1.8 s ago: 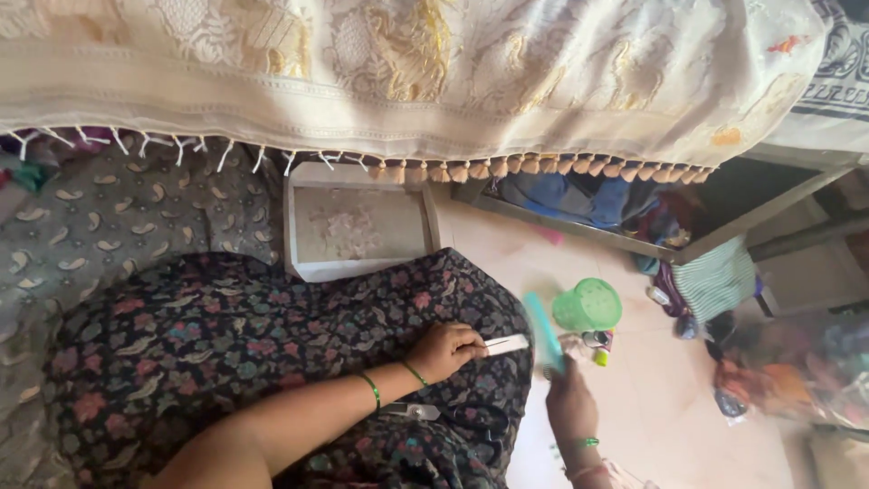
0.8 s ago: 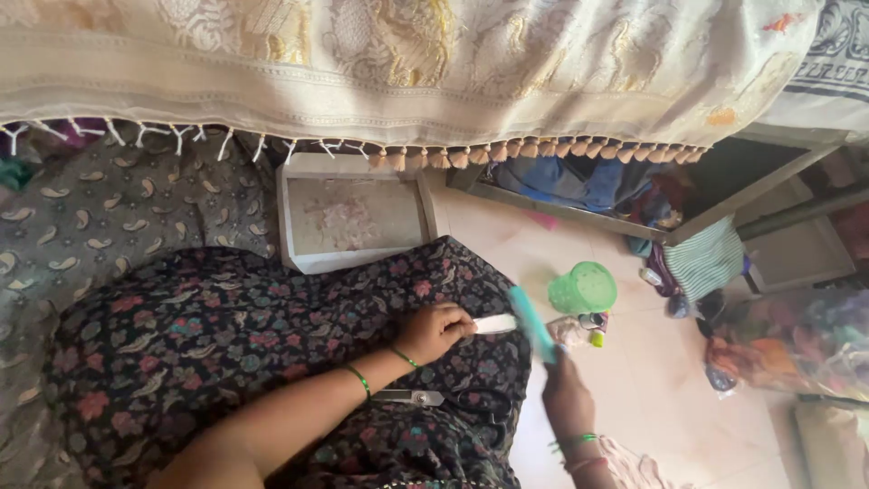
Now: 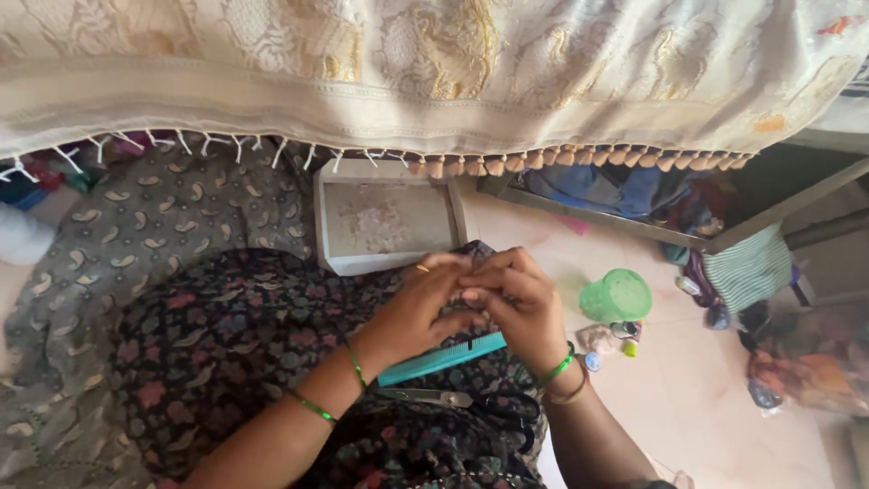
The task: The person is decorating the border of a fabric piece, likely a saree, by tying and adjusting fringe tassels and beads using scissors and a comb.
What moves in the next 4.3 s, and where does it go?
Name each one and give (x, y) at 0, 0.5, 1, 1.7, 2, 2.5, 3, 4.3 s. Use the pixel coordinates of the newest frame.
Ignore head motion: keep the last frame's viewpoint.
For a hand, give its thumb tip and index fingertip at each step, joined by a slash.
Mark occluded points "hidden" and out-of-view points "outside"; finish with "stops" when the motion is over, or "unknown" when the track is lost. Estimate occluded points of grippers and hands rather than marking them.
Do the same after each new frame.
black-handled scissors: (455, 399) (455, 399) (455, 399) (455, 399) (455, 399) (523, 424) (581, 316) (553, 259)
pale pink thread bundle: (470, 283) (528, 257) (438, 296) (569, 309) (526, 302) (519, 306) stops
left hand: (477, 317)/(482, 273) (407, 266)/(398, 254) (407, 175)/(419, 207) (421, 212)/(440, 216) (422, 199)/(435, 220) (423, 199)/(436, 207) (435, 223)/(439, 227) (413, 213)/(412, 217)
right hand: (471, 296)/(469, 282) (594, 218)/(589, 218) (485, 254)/(481, 248) (600, 268)/(596, 259) (501, 328)/(495, 317) (552, 457)/(539, 425) (604, 359)/(592, 343) (591, 318)/(589, 289)

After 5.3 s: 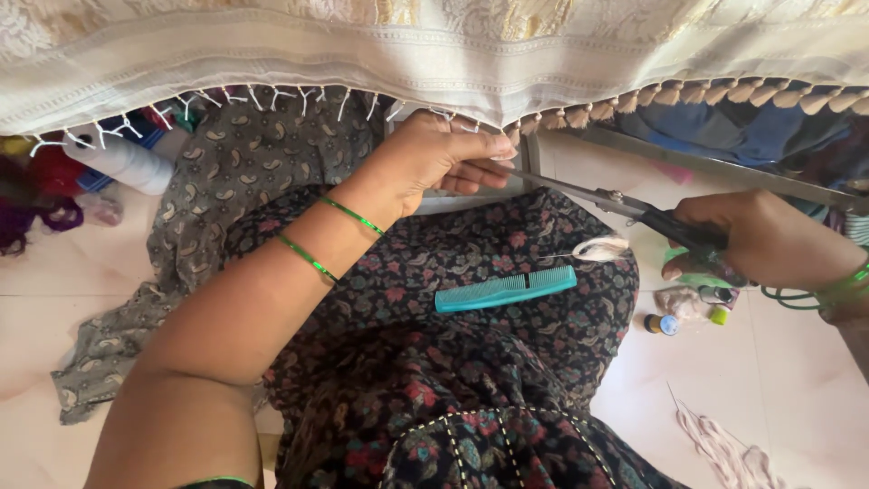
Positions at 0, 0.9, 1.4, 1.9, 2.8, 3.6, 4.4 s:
black-handled scissors: (633, 208) (578, 313) (531, 341) stops
pale pink thread bundle: (600, 250) (600, 250) (624, 244) (621, 239) (521, 193) (472, 227) (469, 212)
left hand: (502, 141)/(507, 151) (491, 134)/(492, 135) (500, 141)/(497, 114) (500, 142)/(500, 126) (483, 227)/(482, 225) (445, 101)/(474, 119) (448, 147)/(454, 148)
right hand: (670, 269)/(674, 228) (614, 355)/(605, 322) (575, 281)/(567, 274) (566, 256)/(547, 251) (566, 168)/(564, 165) (494, 216)/(490, 207) (492, 194)/(491, 187)

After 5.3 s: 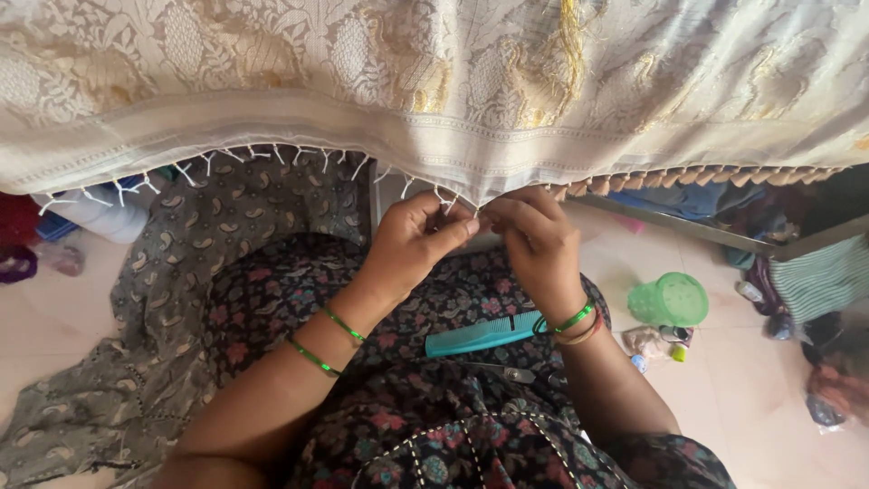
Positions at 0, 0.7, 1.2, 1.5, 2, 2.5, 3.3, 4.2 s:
pale pink thread bundle: (485, 224) (484, 224) (482, 224) (482, 224) (481, 230) (493, 235) (509, 222) (539, 185)
left hand: (472, 227)/(471, 221) (472, 225)/(473, 228) (473, 227)/(473, 229) (474, 226)/(474, 228) (481, 232)/(479, 227) (503, 195)/(508, 220) (499, 204)/(508, 220) (499, 207)/(501, 233)
right hand: (512, 221)/(493, 206) (507, 218)/(492, 205) (506, 217)/(492, 207) (505, 218)/(491, 207) (493, 231)/(483, 212) (524, 218)/(525, 207) (520, 201)/(537, 198) (648, 128)/(666, 123)

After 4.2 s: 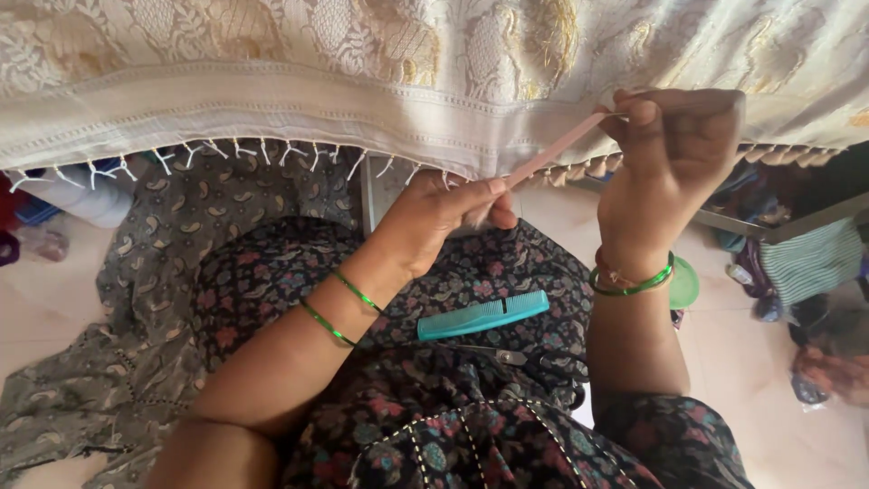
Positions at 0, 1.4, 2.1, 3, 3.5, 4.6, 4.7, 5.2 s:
teal plastic comb: (483, 316) (483, 316) (483, 316) (488, 317) (562, 195) (465, 306) stops
pale pink thread bundle: (536, 163) (479, 203) (480, 197) (470, 211) (464, 217) (465, 207) (468, 203) (476, 195)
left hand: (495, 186)/(497, 213) (456, 192)/(458, 189) (472, 193)/(464, 182) (476, 174)/(488, 179) (477, 170)/(481, 184) (467, 202)/(477, 209) (464, 204)/(475, 210) (466, 184)/(470, 186)
right hand: (649, 101)/(668, 96) (488, 192)/(473, 204) (485, 183)/(468, 192) (489, 339)/(470, 313) (516, 208)/(506, 194) (482, 227)/(484, 209) (486, 189)/(477, 179) (482, 195)/(463, 197)

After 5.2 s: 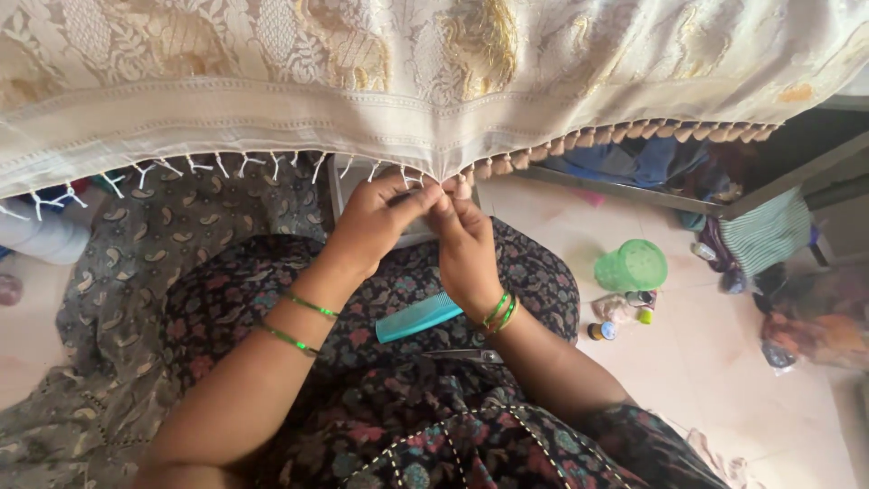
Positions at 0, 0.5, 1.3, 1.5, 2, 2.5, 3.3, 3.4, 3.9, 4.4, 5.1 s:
pale pink thread bundle: (440, 198) (429, 201) (432, 189) (437, 190) (448, 206) (447, 196) (445, 200) (447, 203) (449, 205) (447, 206) (458, 213)
left hand: (428, 189)/(433, 190) (428, 203)/(422, 197) (433, 198)/(440, 193) (431, 201)/(428, 191) (444, 203)/(452, 200) (446, 198)/(445, 196) (444, 195)/(448, 198) (445, 198)/(447, 199) (452, 200)/(452, 201) (436, 196)/(447, 198) (442, 200)/(456, 204)
right hand: (446, 198)/(428, 201) (435, 191)/(424, 190) (459, 167)/(439, 172) (440, 181)/(433, 192) (459, 214)/(448, 204) (462, 95)/(463, 88) (451, 93)/(458, 89) (460, 120)/(468, 121) (463, 104)/(471, 104) (471, 253)/(471, 251) (548, 228)/(548, 224)

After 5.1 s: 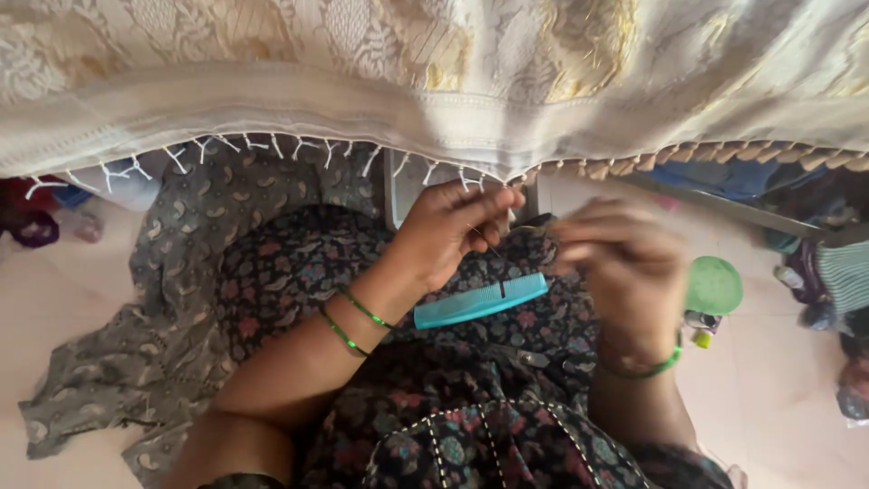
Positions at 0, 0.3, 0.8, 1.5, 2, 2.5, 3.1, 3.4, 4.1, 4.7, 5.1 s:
pale pink thread bundle: (511, 211) (503, 212) (515, 218) (493, 234) (494, 216) (482, 193) (476, 196) (471, 204) (458, 188) (474, 194) (455, 184)
left hand: (496, 195)/(510, 200) (500, 210)/(514, 208) (510, 206)/(520, 213) (503, 214)/(506, 217) (502, 206)/(504, 205) (483, 201)/(496, 193) (470, 208)/(473, 194) (473, 212)/(479, 201) (460, 203)/(462, 191) (464, 205)/(469, 192) (457, 195)/(456, 185)
right hand: (612, 242)/(613, 238) (490, 270)/(481, 223) (504, 283)/(530, 244) (539, 222)/(519, 213) (522, 206)/(516, 200) (472, 182)/(463, 172) (467, 173)/(457, 161) (497, 208)/(493, 181) (464, 163)/(454, 156) (515, 212)/(498, 207) (458, 157)/(447, 155)

